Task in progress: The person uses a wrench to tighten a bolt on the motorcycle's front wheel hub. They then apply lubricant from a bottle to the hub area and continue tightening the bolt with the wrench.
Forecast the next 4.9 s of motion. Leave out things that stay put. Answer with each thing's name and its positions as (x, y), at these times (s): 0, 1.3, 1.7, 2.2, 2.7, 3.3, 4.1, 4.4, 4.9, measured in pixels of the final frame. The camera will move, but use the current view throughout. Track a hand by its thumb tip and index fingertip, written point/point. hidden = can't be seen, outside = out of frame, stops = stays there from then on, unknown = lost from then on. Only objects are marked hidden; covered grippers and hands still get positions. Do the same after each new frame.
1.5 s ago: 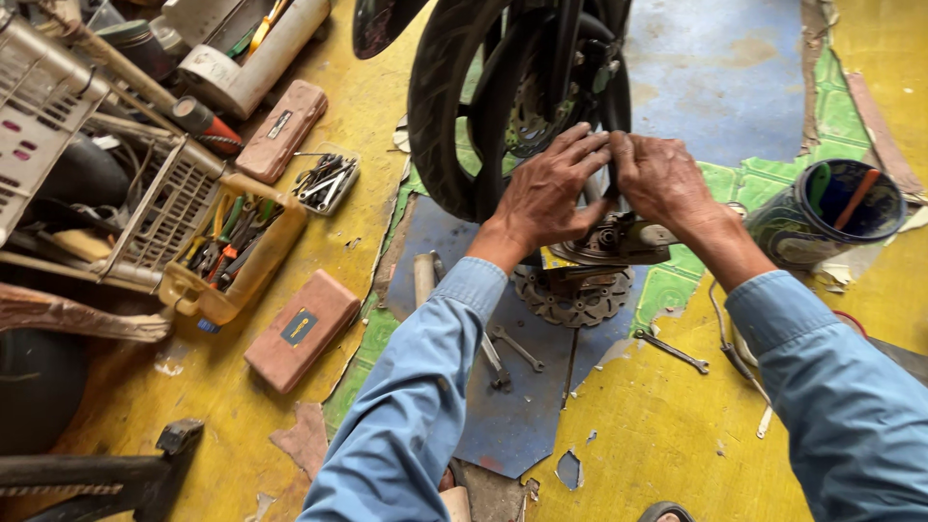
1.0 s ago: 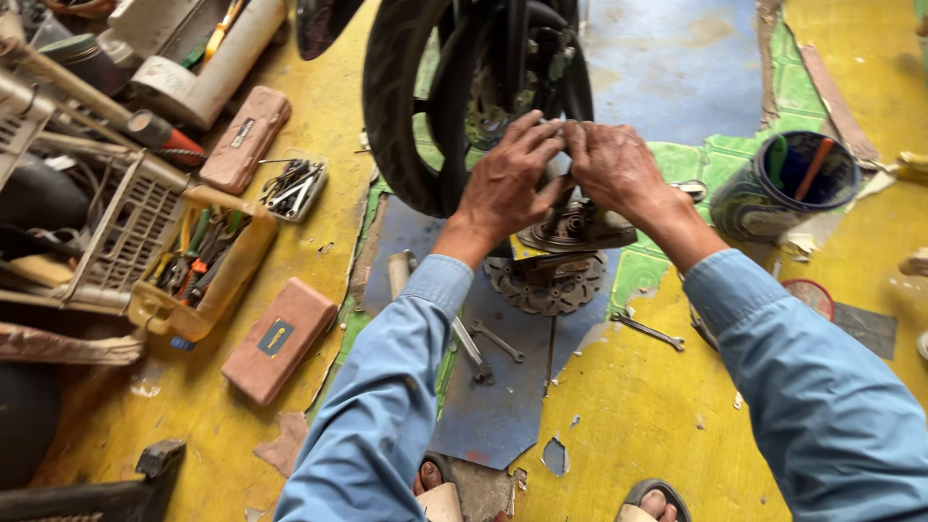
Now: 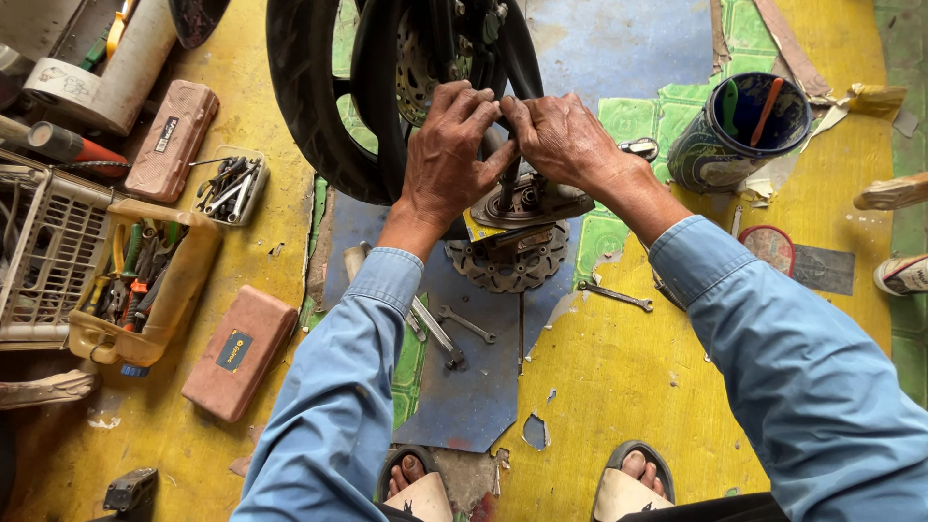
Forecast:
metal T-handle wrench: (509, 125) (507, 118) (509, 124) (509, 125) (504, 112) (505, 110) (502, 110) (500, 106) (506, 110)
left hand: (513, 145)/(498, 107) (612, 302)/(627, 227) (824, 519)/(868, 477) (664, 215)/(691, 175) (482, 90)/(479, 121) (527, 109)/(528, 120) (504, 121)/(505, 137) (486, 80)/(521, 119) (518, 94)/(521, 122)
right hand: (508, 102)/(517, 128) (520, 114)/(536, 123) (509, 99)/(521, 136) (524, 129)/(518, 112) (489, 123)/(515, 129) (506, 102)/(532, 137) (498, 106)/(518, 123) (496, 98)/(528, 135) (525, 78)/(530, 140)

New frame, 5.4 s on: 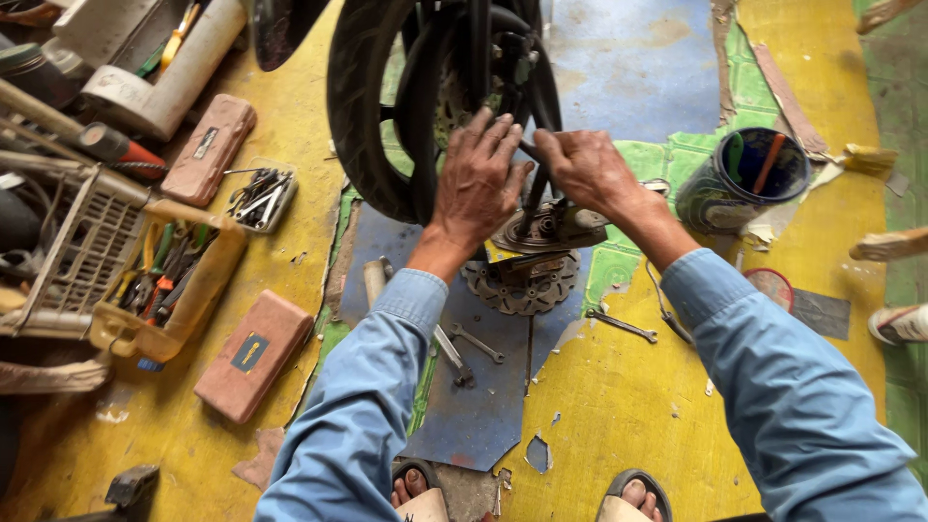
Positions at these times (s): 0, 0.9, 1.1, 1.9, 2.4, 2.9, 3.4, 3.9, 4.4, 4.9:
metal T-handle wrench: (539, 157) (523, 152) (531, 150) (537, 154) (540, 166) (551, 168) (558, 165) (560, 166) (558, 158) (559, 155)
white lubricant bottle with red cap: (902, 325) (902, 325) (902, 325) (902, 325) (902, 325) outside (883, 299) (729, 302) (630, 303) (608, 283)
left hand: (528, 164)/(516, 126) (522, 169)/(514, 133) (527, 165)/(516, 130) (528, 164)/(517, 128) (536, 146)/(508, 149) (544, 147)/(520, 141) (552, 147)/(529, 134) (554, 153)/(528, 136) (539, 182)/(527, 127) (533, 181)/(529, 126)
right hand: (543, 136)/(546, 155) (532, 158)/(524, 139) (537, 155)/(534, 137) (532, 134)/(540, 161) (790, 283)/(820, 308) (889, 295)/outside (852, 271)/outside (701, 327)/(731, 279) (605, 329)/(628, 292) (585, 310)/(611, 277)

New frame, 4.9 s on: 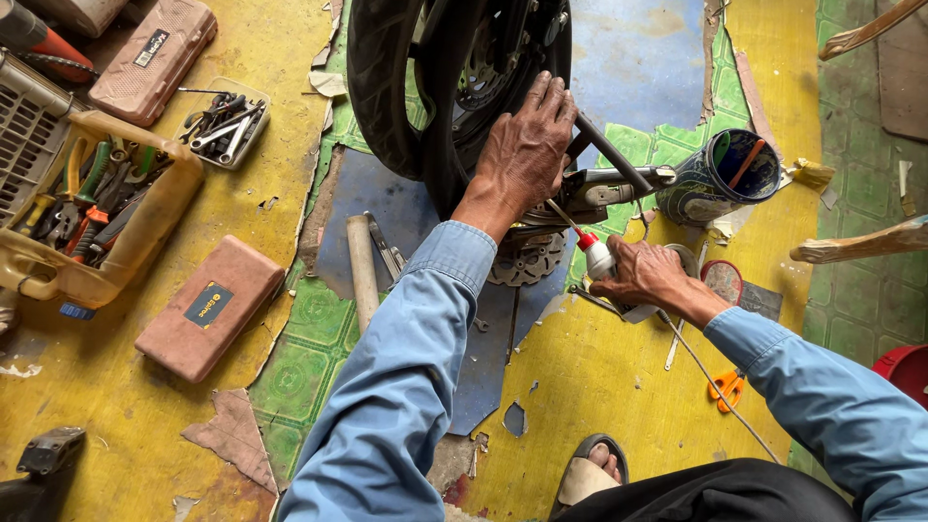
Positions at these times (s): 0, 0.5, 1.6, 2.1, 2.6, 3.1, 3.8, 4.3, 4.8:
white lubricant bottle with red cap: (602, 264) (599, 260) (603, 264) (609, 281) (597, 275) (578, 319) stops
right hand: (585, 288)/(611, 258) (586, 284)/(610, 254) (589, 288)/(611, 255) (583, 301)/(602, 254) (571, 284)/(596, 244) (565, 344)/(572, 293) (577, 104)/(580, 131) (620, 115)/(607, 139) (601, 216)/(603, 194)

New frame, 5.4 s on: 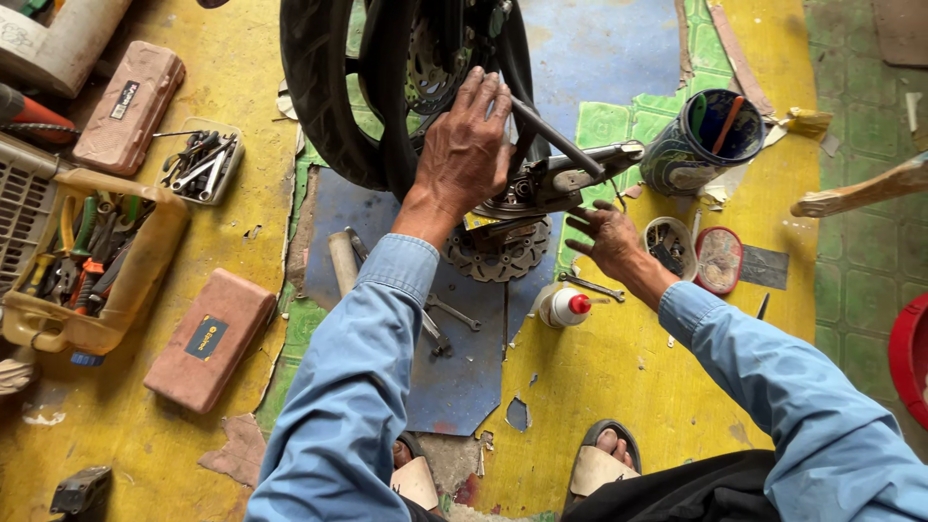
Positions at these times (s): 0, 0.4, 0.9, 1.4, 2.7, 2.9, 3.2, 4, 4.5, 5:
left hand: (500, 137)/(501, 85) (495, 139)/(499, 86) (498, 143)/(501, 82) (491, 136)/(500, 88) (491, 132)/(503, 87) (490, 132)/(502, 86) (489, 133)/(501, 86) (483, 133)/(495, 90) stops
right hand: (578, 205)/(585, 188) (577, 219)/(575, 226) (525, 104)/(536, 121) (514, 116)/(534, 121) (512, 122)/(538, 126) (512, 123)/(536, 127) (509, 123)/(536, 127) (506, 123)/(531, 127) stops

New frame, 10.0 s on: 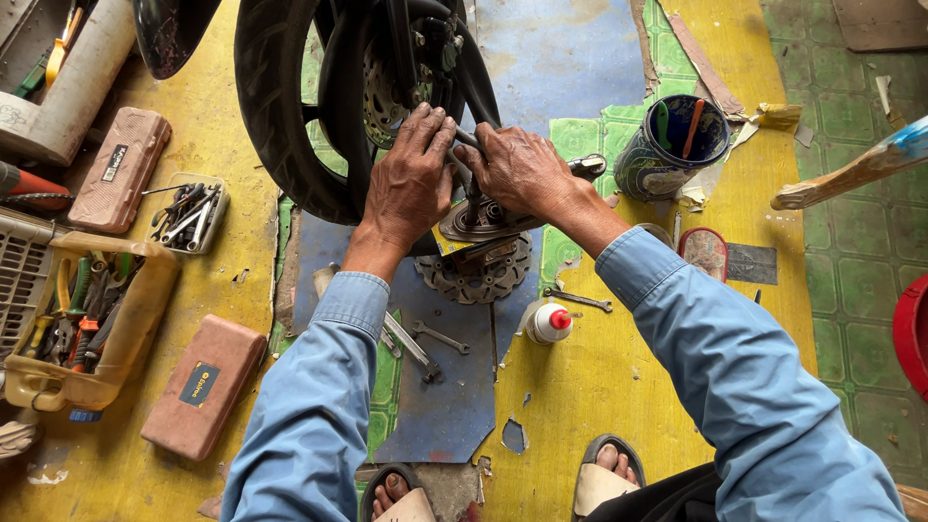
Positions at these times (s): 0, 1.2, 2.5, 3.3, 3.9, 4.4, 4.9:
metal T-handle wrench: (474, 144) (483, 139) stops
left hand: (444, 165)/(449, 120) (452, 161)/(457, 115) (465, 163)/(460, 120) (465, 170)/(466, 112) stops
right hand: (460, 149)/(489, 153) (471, 146)/(496, 149) stops

